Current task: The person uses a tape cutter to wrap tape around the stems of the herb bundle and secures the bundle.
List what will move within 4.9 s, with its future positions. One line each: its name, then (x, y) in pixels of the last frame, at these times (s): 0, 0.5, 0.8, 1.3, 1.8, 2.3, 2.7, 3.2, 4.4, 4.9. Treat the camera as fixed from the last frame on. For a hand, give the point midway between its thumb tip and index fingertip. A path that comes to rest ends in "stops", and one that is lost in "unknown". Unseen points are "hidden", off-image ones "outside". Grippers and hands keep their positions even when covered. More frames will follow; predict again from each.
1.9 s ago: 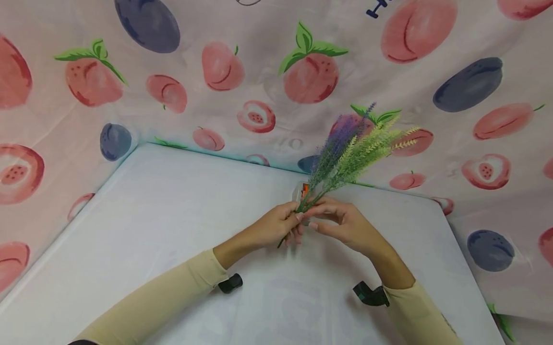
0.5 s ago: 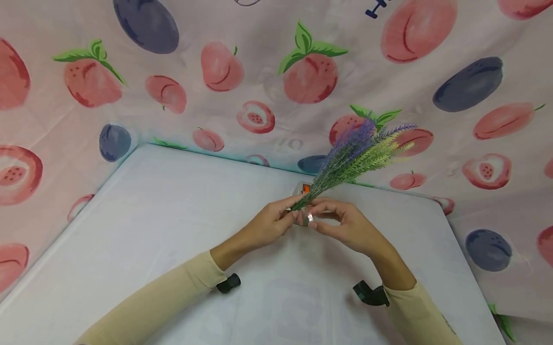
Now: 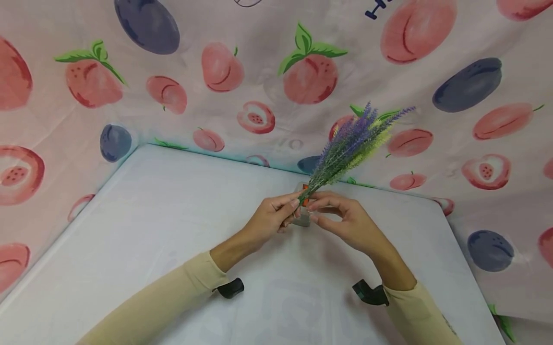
purple and yellow-green herb bundle: (336, 162) (331, 160) (330, 162) (324, 162) (323, 163) (327, 161) (324, 157) (318, 152) (323, 146) (321, 137)

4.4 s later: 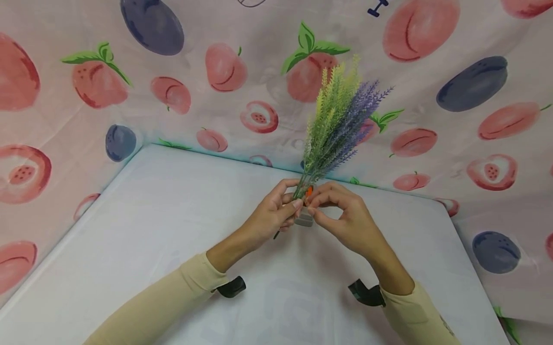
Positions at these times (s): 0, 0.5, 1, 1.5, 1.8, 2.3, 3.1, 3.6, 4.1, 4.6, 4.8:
purple and yellow-green herb bundle: (326, 146) (324, 137) (340, 142) (340, 140) (331, 136) (336, 137) (347, 147) (345, 154) (333, 147) (332, 146) (320, 143)
left hand: (305, 191) (304, 197) (308, 194) (310, 196) (307, 193) (310, 197) (310, 201) (305, 215) (307, 227) stops
right hand: (310, 211) (311, 206) (307, 206) (310, 198) (314, 192) (312, 188) (308, 194) (306, 207) (305, 204) (302, 203) (299, 201)

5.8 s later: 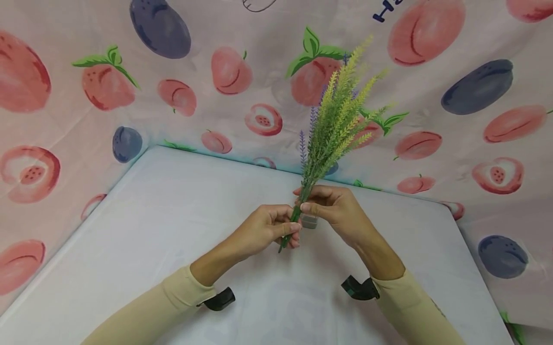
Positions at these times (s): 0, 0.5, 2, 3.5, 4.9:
purple and yellow-green herb bundle: (324, 148) (326, 149) (302, 163) (277, 173) (267, 192)
left hand: (302, 229) (303, 229) (292, 231) (271, 229) (255, 233)
right hand: (300, 202) (300, 201) (291, 207) (271, 203) (263, 215)

